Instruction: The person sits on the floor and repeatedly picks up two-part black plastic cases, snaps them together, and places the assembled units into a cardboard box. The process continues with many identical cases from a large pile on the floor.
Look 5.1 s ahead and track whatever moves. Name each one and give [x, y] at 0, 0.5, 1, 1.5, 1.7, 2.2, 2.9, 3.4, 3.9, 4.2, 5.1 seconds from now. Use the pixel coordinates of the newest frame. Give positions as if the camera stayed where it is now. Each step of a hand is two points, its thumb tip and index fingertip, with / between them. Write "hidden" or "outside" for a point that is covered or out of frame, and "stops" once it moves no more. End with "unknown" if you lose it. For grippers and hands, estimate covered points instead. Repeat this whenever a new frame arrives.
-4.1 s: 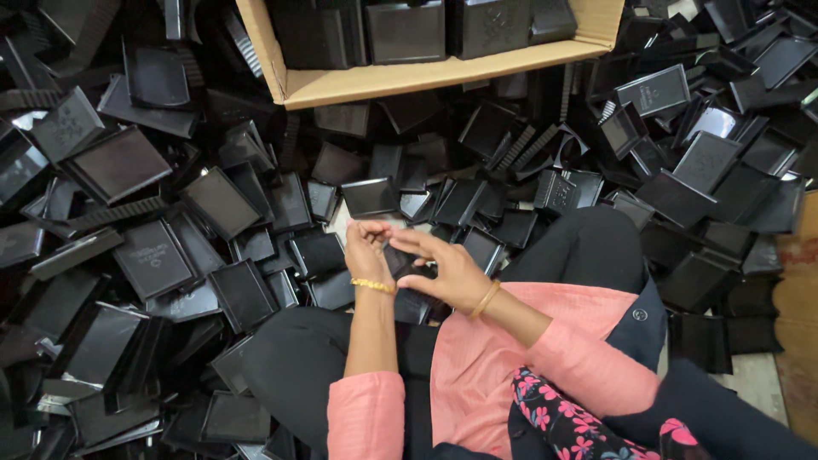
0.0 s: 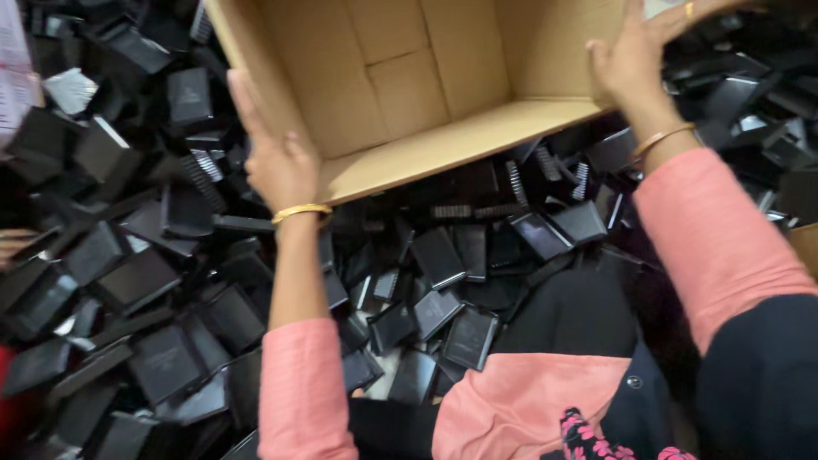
open cardboard box: [415, 83] [414, 109] [405, 133] [423, 166] stops
black plastic case: hidden hidden hidden hidden [427, 309] [443, 317] [421, 336] [427, 365] [423, 225] [421, 139] [421, 139]
black plastic case: hidden hidden hidden hidden hidden hidden hidden hidden hidden [354, 340] [354, 360]
left hand: [287, 135]/[226, 79] [279, 169]/[232, 112] [242, 158]/[191, 120] [438, 330]/[419, 287] [438, 329]/[406, 288] [424, 331]/[410, 288] [382, 312]/[398, 289] [382, 324]/[391, 340] [404, 276]/[396, 273] [345, 328]/[308, 305] [331, 330]/[351, 308]
right hand: [591, 38]/outside [604, 86]/[627, 39] [565, 95]/[578, 88] [456, 298]/[457, 277] [428, 284]/[438, 252] [462, 348]/[456, 299] [437, 366]/[432, 323] [440, 381]/[443, 358] [439, 303]/[428, 295] [411, 348]/[406, 322] [414, 307]/[408, 286]

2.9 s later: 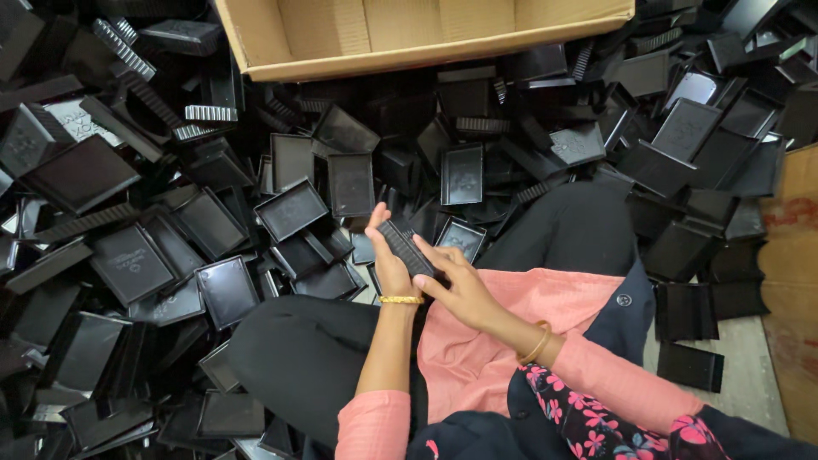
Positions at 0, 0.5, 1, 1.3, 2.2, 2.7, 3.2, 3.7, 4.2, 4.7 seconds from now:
black plastic case: [406, 250] [412, 275] [415, 126] [417, 20] stops
black plastic case: hidden hidden hidden [339, 225] [338, 253] [390, 252] [389, 260] [370, 162] [347, 35] [347, 35]
black plastic case: hidden hidden hidden hidden hidden hidden hidden hidden [408, 205] [418, 225]
left hand: [366, 226]/[383, 205] [366, 237]/[375, 255] [389, 192]/[381, 190] [328, 237]/[287, 212] [312, 241]/[334, 221] [374, 223]/[397, 207] [364, 227]/[379, 238] [376, 187]/[379, 158] [397, 205]/[390, 188] [400, 221]/[386, 206]
right hand: [422, 279]/[418, 239] [425, 291]/[428, 270] [427, 215]/[416, 207] [394, 267]/[390, 242] [400, 223]/[394, 202] [422, 271]/[431, 214] [426, 277]/[423, 256] [405, 123]/[400, 118] [469, 211]/[483, 189] [449, 257]/[469, 218]

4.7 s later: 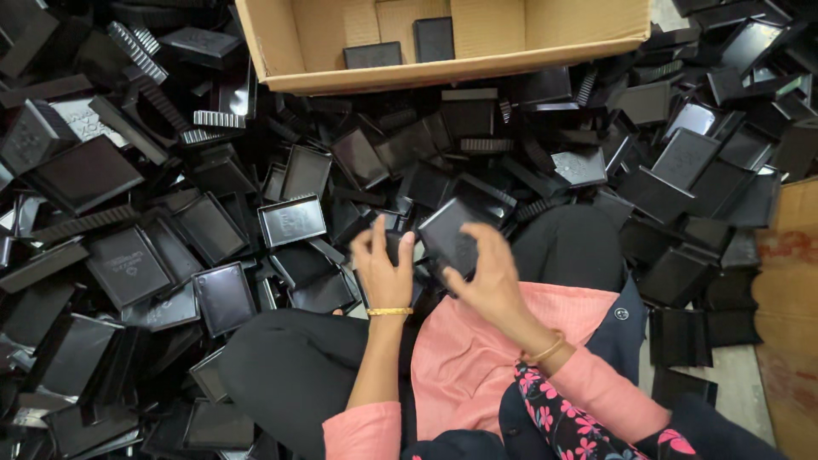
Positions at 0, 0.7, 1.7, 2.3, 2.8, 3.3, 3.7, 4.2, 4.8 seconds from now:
black plastic case: [422, 240] [429, 252] [364, 75] [476, 47] stops
black plastic case: hidden hidden [294, 220] [358, 228] [395, 246] [408, 260] [393, 263] [384, 164] [373, 27]
left hand: [401, 234]/[387, 218] [361, 230]/[390, 208] [338, 226]/[329, 230] [327, 225]/[321, 201] [354, 224]/[378, 200] [385, 225]/[403, 211] [352, 219]/[352, 244] [342, 247]/[315, 239] [408, 242]/[403, 212]
right hand: [449, 272]/[470, 234] [455, 275]/[463, 224] [416, 137]/[398, 139] [439, 235]/[438, 206] [414, 256]/[429, 208] [415, 262]/[415, 237] [402, 278]/[410, 256] [352, 248]/[334, 218] [428, 247]/[423, 213]

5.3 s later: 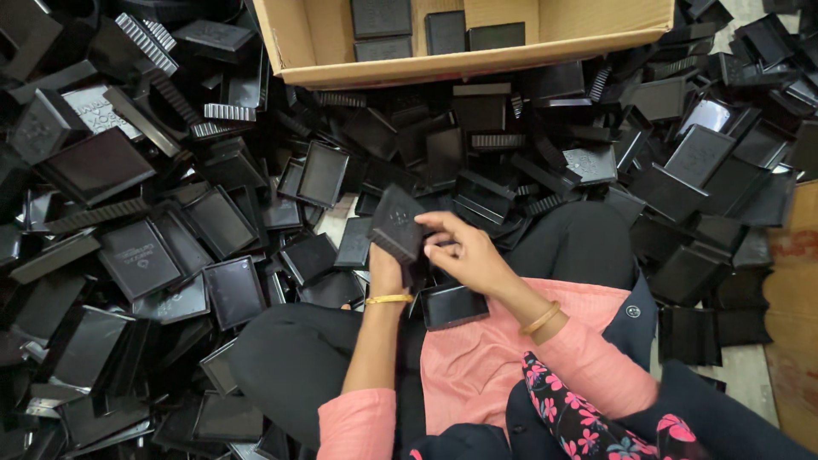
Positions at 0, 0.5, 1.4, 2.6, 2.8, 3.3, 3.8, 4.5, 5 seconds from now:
black plastic case: [400, 230] [425, 238] [438, 60] [481, 27] stops
black plastic case: hidden hidden hidden [436, 246] [429, 265] [407, 248] hidden hidden hidden
left hand: [398, 223]/[403, 204] [390, 221]/[404, 196] [367, 221]/[353, 214] [383, 222]/[422, 207] [395, 219]/[432, 218] [351, 215]/[381, 228] [371, 215]/[336, 197] [370, 229]/[398, 221] [378, 219]/[393, 235]
right hand: [422, 245]/[419, 215] [418, 257]/[437, 208] [499, 93]/[480, 95] [434, 279]/[447, 226] [443, 276]/[438, 250] [431, 262]/[436, 235] [409, 227]/[425, 186] [434, 280]/[449, 235] [447, 275]/[437, 263]

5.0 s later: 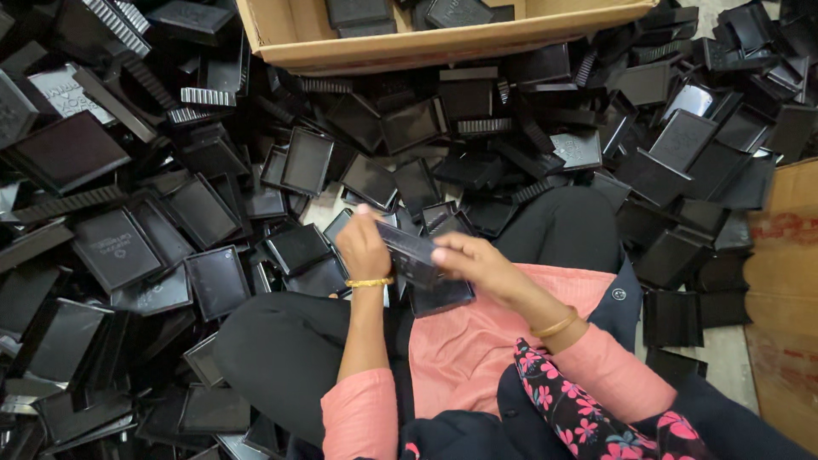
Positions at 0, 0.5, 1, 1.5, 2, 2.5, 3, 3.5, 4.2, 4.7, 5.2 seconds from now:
black plastic case: [409, 250] [441, 32] hidden hidden hidden hidden hidden hidden hidden hidden hidden
black plastic case: hidden hidden [317, 215] [406, 215] [411, 238] [414, 263] [441, 20] hidden hidden hidden hidden
black plastic case: hidden hidden hidden hidden hidden hidden hidden hidden [414, 232] [421, 247] [411, 262]
left hand: [363, 207]/[380, 223] [419, 229]/[412, 221] [299, 222]/[282, 198] [384, 224]/[375, 190] [362, 214]/[389, 202] [376, 208]/[391, 227] [350, 185]/[345, 185] [364, 203]/[325, 165] [383, 222]/[404, 213] [374, 222]/[407, 209] [356, 221]/[385, 241]
right hand: [433, 262]/[424, 251] [472, 69]/[468, 44] [399, 277]/[395, 256] [459, 202]/[448, 178] [416, 246]/[441, 181] [421, 262]/[412, 270] [500, 33]/[489, 42] [403, 263]/[378, 247] [440, 275]/[424, 230] [425, 277]/[431, 225] [425, 283]/[427, 253]

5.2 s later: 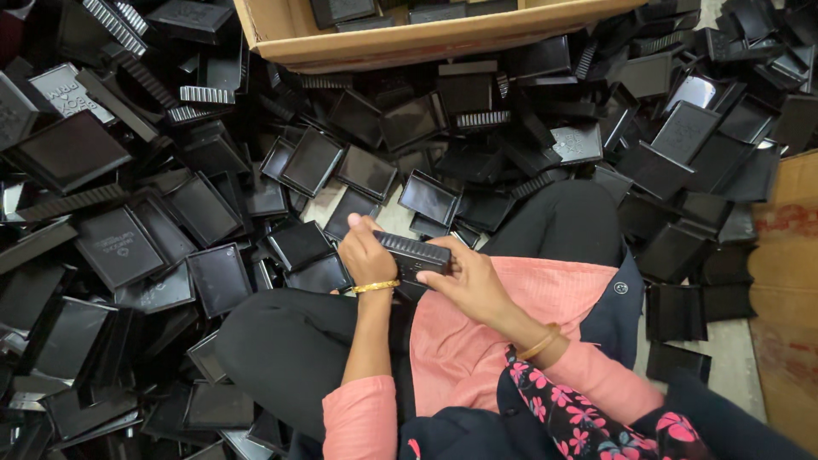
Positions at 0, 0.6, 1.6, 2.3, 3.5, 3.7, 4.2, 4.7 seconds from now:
black plastic case: hidden hidden hidden hidden [389, 227] [395, 232] [417, 238] [406, 255]
left hand: [356, 217]/[384, 237] [406, 249]/[391, 247] [370, 216]/[398, 206] [371, 216]/[403, 204] [347, 228]/[356, 193] [347, 216]/[375, 191] [380, 211]/[403, 195] [352, 220]/[368, 229]
right hand: [424, 278]/[426, 248] [525, 128]/[519, 91] [444, 240]/[449, 202] [429, 284]/[426, 230] [484, 168]/[512, 137] [470, 203]/[487, 163] [424, 264]/[424, 220] [419, 271]/[421, 245]

